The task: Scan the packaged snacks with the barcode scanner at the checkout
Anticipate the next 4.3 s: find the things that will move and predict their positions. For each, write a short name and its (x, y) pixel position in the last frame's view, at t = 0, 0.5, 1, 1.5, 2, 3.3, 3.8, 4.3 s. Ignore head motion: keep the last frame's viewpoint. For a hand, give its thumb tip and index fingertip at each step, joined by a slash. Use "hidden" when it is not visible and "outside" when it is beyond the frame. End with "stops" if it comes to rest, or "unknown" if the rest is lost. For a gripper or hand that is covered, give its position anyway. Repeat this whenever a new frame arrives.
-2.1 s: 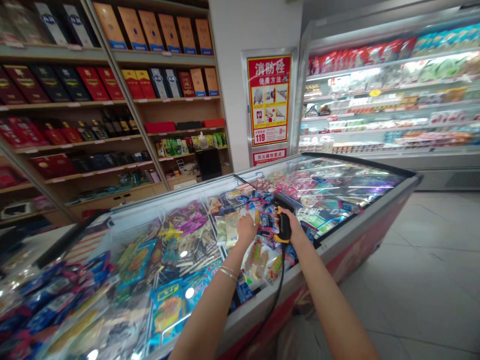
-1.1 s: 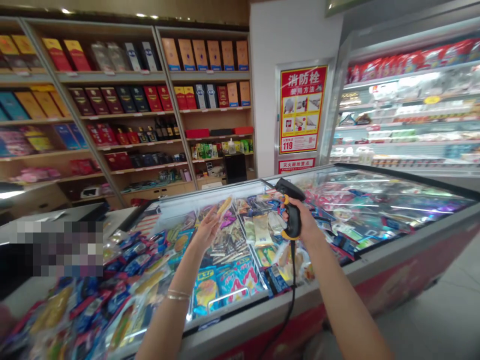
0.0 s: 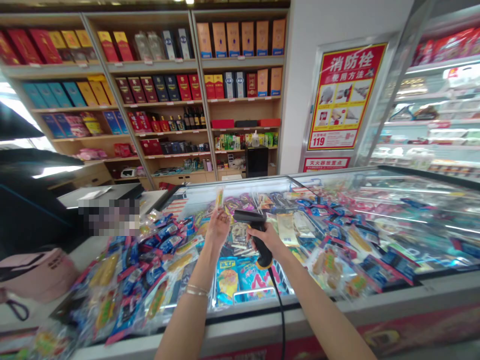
black and yellow barcode scanner: (257, 232) (256, 233) (257, 234) (260, 224) (208, 235) (204, 244) (230, 232) (312, 215)
clear-wrapped yellow snack: (220, 201) (217, 200) (215, 200) (218, 201) (133, 211) (141, 226) (141, 226) (148, 224)
left hand: (214, 208)/(219, 209) (212, 207)/(223, 204) (211, 207)/(223, 204) (209, 203)/(211, 198) (139, 219)/(126, 211) (135, 233)/(130, 224) (121, 225)/(121, 217) (225, 188)/(223, 183)
right hand: (246, 229)/(249, 233) (245, 230)/(248, 235) (246, 231)/(249, 237) (247, 221)/(249, 223) (200, 232)/(202, 234) (195, 238)/(198, 241) (222, 225)/(225, 230) (300, 207)/(303, 209)

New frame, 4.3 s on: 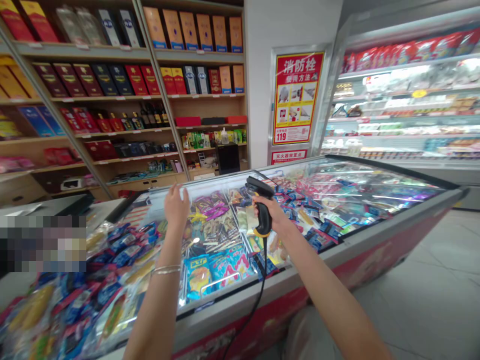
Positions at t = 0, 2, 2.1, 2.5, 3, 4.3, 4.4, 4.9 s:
black and yellow barcode scanner: (262, 203) (278, 210) (266, 210) (224, 217) (221, 224) (222, 224) (223, 224) (223, 219)
clear packet of golden snacks: hidden (235, 202) (227, 204) (189, 220) (188, 213) stops
left hand: (184, 189)/(184, 185) (235, 214)/(233, 206) (225, 216)/(221, 208) (194, 223)/(189, 223) (192, 220)/(186, 218) (190, 219)/(180, 209) stops
right hand: (252, 198)/(255, 200) (268, 204)/(272, 207) (257, 205)/(260, 208) (215, 213)/(218, 215) (211, 221)/(214, 226) (213, 221)/(216, 225) (212, 221)/(216, 225) (214, 218)/(218, 219)

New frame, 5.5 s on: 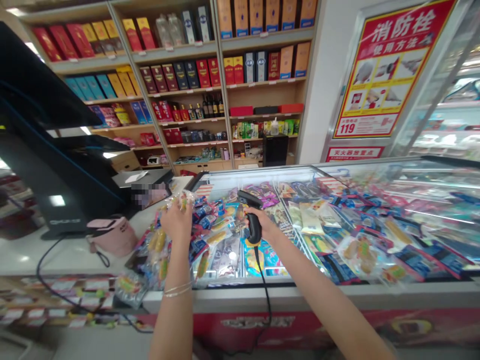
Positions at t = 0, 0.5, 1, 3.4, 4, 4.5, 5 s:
black and yellow barcode scanner: (252, 214) (244, 224) (245, 221) (325, 209) (287, 216) (288, 219) (273, 221)
clear packet of golden snacks: (181, 203) (184, 209) (181, 209) (187, 218) stops
clear packet of yellow snacks: hidden hidden hidden (273, 193) (248, 196) (253, 198) (238, 193)
left hand: (187, 203)/(178, 200) (193, 211)/(183, 206) (191, 210)/(181, 205) (272, 201)/(266, 205) (250, 203)/(243, 209) (252, 206)/(245, 211) (237, 197)/(232, 195)
right hand: (244, 210)/(246, 213) (237, 220)/(237, 223) (238, 218)/(239, 220) (314, 201)/(316, 203) (279, 211)/(279, 213) (279, 213)/(280, 217) unknown

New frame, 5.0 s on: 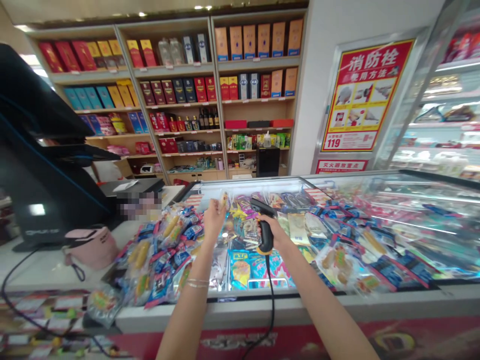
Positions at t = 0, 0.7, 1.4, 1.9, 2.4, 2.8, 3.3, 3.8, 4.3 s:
black and yellow barcode scanner: (257, 232) (236, 235) (238, 235) (238, 235) (252, 230) (327, 216) (388, 235) (379, 237) (375, 231)
clear packet of yellow snacks: (223, 203) (172, 220) (170, 223) (172, 223) (173, 216) (178, 227) stops
small blue snack packet: hidden hidden hidden hidden hidden hidden (314, 209) (315, 211) (291, 202)
left hand: (224, 207)/(219, 205) (175, 225)/(170, 216) (175, 227)/(168, 219) (176, 227)/(169, 221) (185, 221)/(177, 210) (257, 204)/(251, 195) (316, 212)/(306, 204) (319, 216)/(310, 208) (287, 208)/(288, 197)

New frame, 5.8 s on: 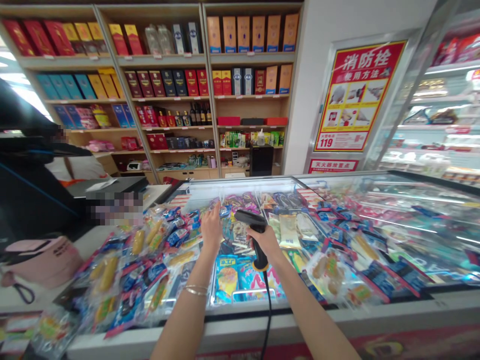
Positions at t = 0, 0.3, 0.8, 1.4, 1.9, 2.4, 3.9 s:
black and yellow barcode scanner: (256, 235) (256, 232) (221, 232) (209, 243) (208, 244) (222, 237) (358, 241)
small blue snack packet: (217, 208) (216, 209) (147, 211) (138, 226) (140, 223) (142, 220) hidden
left hand: (216, 218)/(219, 203) (213, 218)/(215, 202) (152, 218)/(140, 215) (147, 226)/(130, 222) (145, 228)/(134, 221) (158, 216)/(148, 209) (337, 272)/(324, 254)
right hand: (245, 229)/(248, 234) (246, 227)/(249, 231) (212, 225)/(215, 229) (200, 237)/(200, 240) (199, 238)/(202, 242) (212, 229)/(215, 233) (347, 230)/(349, 237)

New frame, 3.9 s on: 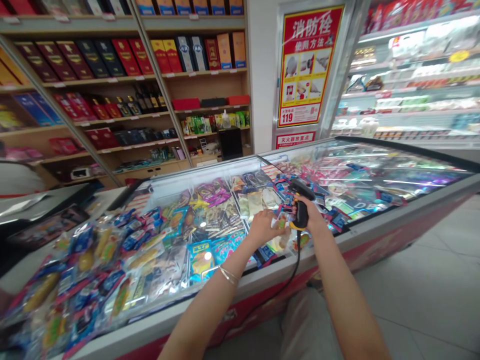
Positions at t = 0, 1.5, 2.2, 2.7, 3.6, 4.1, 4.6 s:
black and yellow barcode scanner: (301, 202) (289, 188) (210, 214) (211, 215) (192, 210) (177, 229) (180, 232)
clear snack packet with green label: (281, 225) hidden (175, 202) (179, 204) (119, 199) (95, 226) (103, 221)
right hand: (293, 195)/(295, 200) (278, 181)/(281, 184) (200, 210)/(203, 214) (202, 211)/(205, 215) (182, 207)/(184, 209) (166, 227)/(169, 231) (168, 229)/(170, 233)

